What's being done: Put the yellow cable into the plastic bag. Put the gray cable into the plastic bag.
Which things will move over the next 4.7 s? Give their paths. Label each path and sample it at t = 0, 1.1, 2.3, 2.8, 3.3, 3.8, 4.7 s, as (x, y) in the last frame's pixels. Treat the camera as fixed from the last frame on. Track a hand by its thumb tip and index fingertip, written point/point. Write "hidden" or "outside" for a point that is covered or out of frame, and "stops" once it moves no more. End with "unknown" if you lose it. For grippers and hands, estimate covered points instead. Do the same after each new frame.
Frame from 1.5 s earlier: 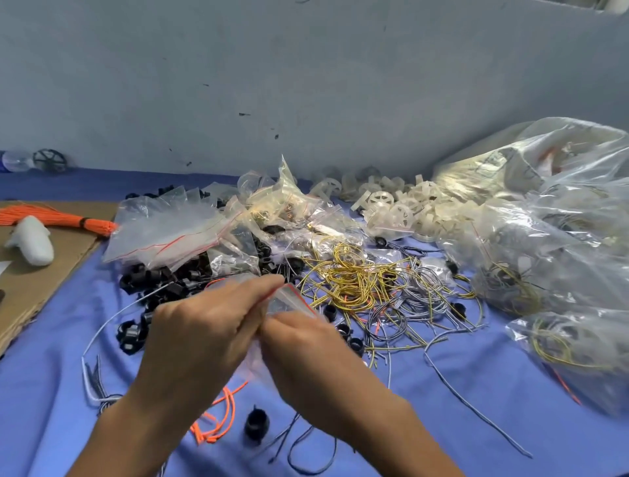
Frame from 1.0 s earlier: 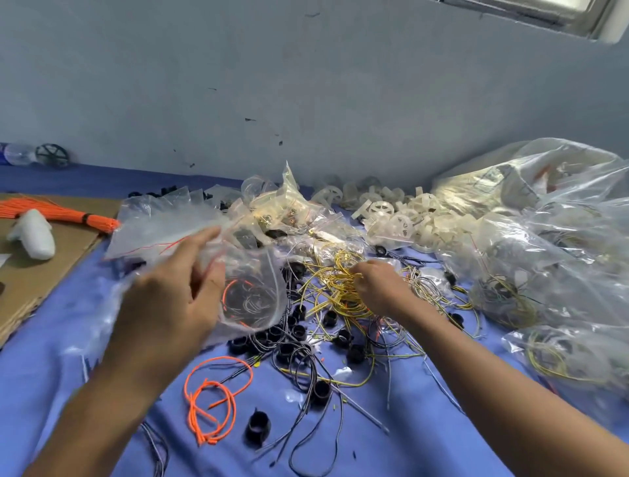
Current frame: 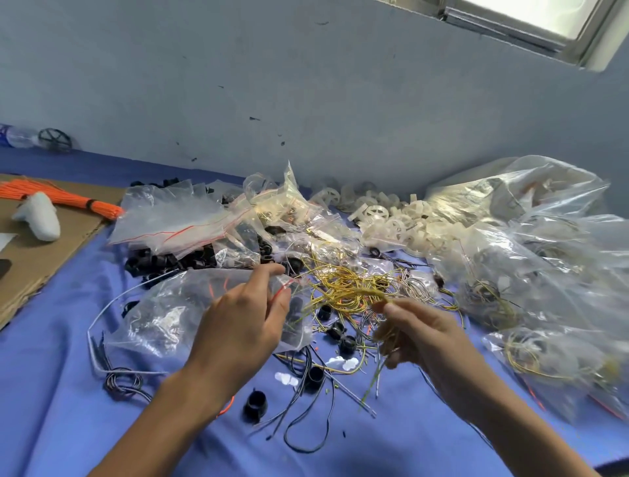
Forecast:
clear zip bag with red seal: (206, 313) (209, 284) (214, 286) (212, 285) (227, 294) (224, 295) (209, 305)
yellow cable: (359, 300) (226, 307) (222, 304) (220, 304) (235, 308) (237, 310) (142, 325)
black cable: hidden (284, 345) (301, 356) (305, 338) (373, 203) (370, 193) hidden
looped orange cable: (228, 403) (228, 403) (241, 375) (249, 360) (291, 348) (327, 318) (331, 325)
left hand: (290, 290)/(288, 270) (180, 226)/(195, 221) (192, 229)/(207, 220) (194, 230)/(207, 222) (218, 244)/(227, 230) (223, 247)/(234, 237) (256, 263)/(270, 247)
right hand: (388, 313)/(370, 314) (309, 290)/(295, 283) (316, 297)/(301, 288) (315, 267)/(313, 273) (389, 217)/(377, 212) (383, 215)/(376, 206) (232, 313)/(234, 310)

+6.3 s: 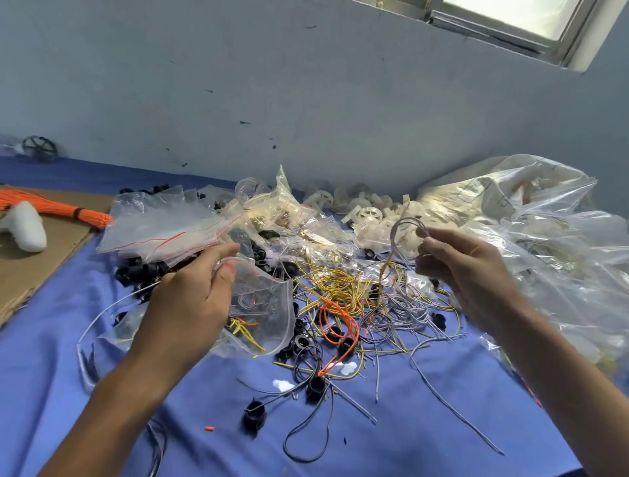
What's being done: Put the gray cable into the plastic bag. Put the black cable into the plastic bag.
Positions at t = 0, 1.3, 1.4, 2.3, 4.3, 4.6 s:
clear zip bag with red seal: (228, 313) (179, 319) (170, 323) (180, 316) hidden hidden
yellow cable: (241, 331) (124, 320) (115, 325) (112, 328) hidden hidden
black plastic ring: (255, 416) (255, 416) (255, 416) (253, 300) hidden hidden
left hand: (229, 263)/(240, 246) (269, 282)/(283, 261) (246, 266)/(260, 248) (229, 262)/(242, 249) unknown

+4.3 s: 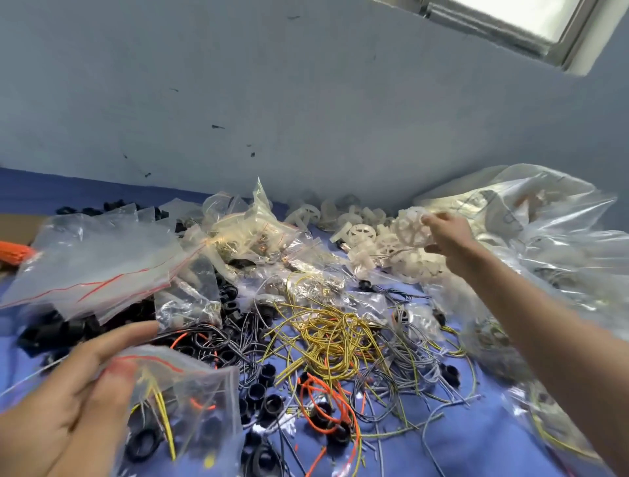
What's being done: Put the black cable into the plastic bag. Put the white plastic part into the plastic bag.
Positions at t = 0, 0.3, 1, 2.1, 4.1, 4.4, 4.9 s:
yellow cable: hidden hidden outside hidden (200, 435) (207, 410) (217, 382)
white plastic wheel part: hidden hidden (226, 469) outside outside outside outside

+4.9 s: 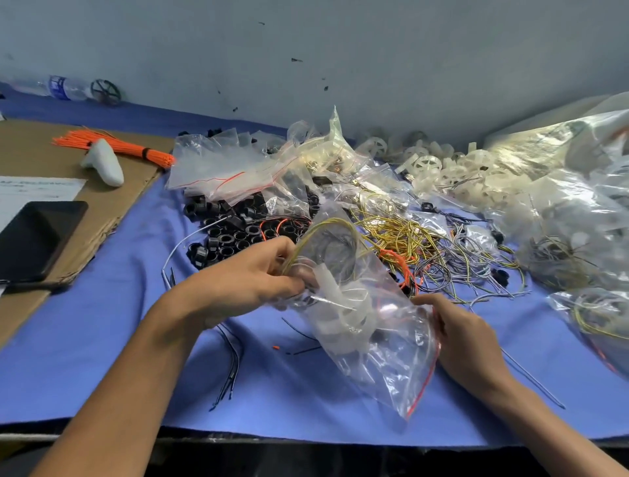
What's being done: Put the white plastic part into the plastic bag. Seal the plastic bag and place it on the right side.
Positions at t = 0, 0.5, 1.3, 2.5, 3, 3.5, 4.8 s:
clear zip bag with red seal: (359, 315) (339, 305) (334, 278) (343, 273) (325, 290) (314, 286) (274, 251)
yellow cable: (322, 234) (304, 234) (266, 233) hidden hidden hidden hidden
white plastic wheel part: (344, 310) (310, 300) (310, 296) (308, 296) (304, 304) hidden hidden
small clear zip pouch with parts: hidden hidden (365, 178) (483, 155) (360, 308) (348, 280) (289, 246)
left hand: (299, 287)/(301, 274) (284, 242)/(262, 217) (338, 246)/(340, 238) (343, 242)/(350, 216) (338, 248)/(353, 217) (334, 243)/(363, 221) (282, 178)/(311, 170)
right hand: (423, 315)/(413, 303) (409, 273)/(404, 270) (390, 192)/(381, 190) (601, 113)/(553, 88) (372, 242)/(340, 249) (312, 260)/(302, 253) (310, 236)/(295, 250)

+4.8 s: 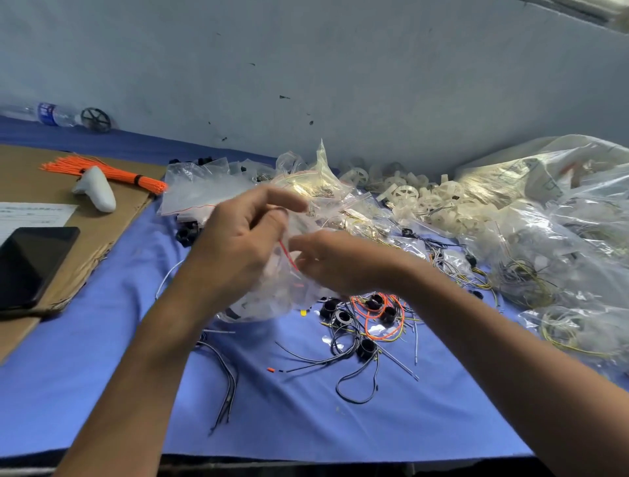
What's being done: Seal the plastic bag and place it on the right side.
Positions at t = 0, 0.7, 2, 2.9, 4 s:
clear zip bag with red seal: (273, 275) (289, 219) (350, 271) (360, 278) (356, 276)
white plastic wheel part: hidden (284, 261) (331, 309) (341, 303) (343, 303)
small clear zip pouch with parts: (285, 270) (289, 229) (355, 271) (358, 275) (365, 271)
left hand: (283, 211)/(309, 204) (274, 220)/(262, 194) (302, 208)/(301, 205) (305, 213)/(305, 206) (314, 222)/(315, 212)
right hand: (305, 261)/(292, 274) (331, 153)/(316, 154) (418, 209)/(403, 197) (311, 216)/(311, 215) (349, 225)/(349, 223)

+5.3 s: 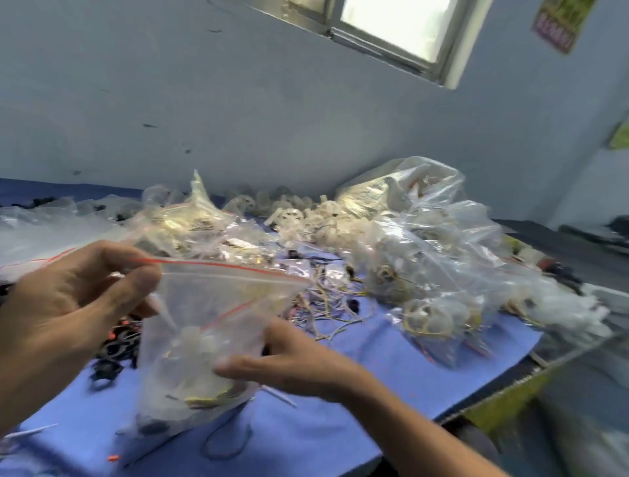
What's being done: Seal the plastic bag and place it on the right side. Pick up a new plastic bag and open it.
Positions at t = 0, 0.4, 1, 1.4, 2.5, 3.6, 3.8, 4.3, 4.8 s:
clear zip bag with red seal: (206, 339) (350, 243) (494, 230) hidden hidden hidden hidden hidden hidden
black plastic ring: (152, 426) (313, 274) hidden hidden hidden hidden hidden hidden hidden
white plastic wheel part: (192, 362) (337, 249) hidden hidden hidden hidden hidden hidden hidden
empty clear zip bag with red seal: (49, 241) (49, 241) (49, 241) (49, 241) (50, 243) (121, 291) (116, 290) (103, 308) (98, 310)
right hand: (219, 369)/(215, 346) (372, 238)/(356, 242) (391, 289)/(389, 281) (322, 346)/(318, 330) (35, 272)/(52, 278) (157, 372)/(138, 349) (155, 361)/(143, 342) (153, 370)/(139, 354) (168, 352)/(169, 354)

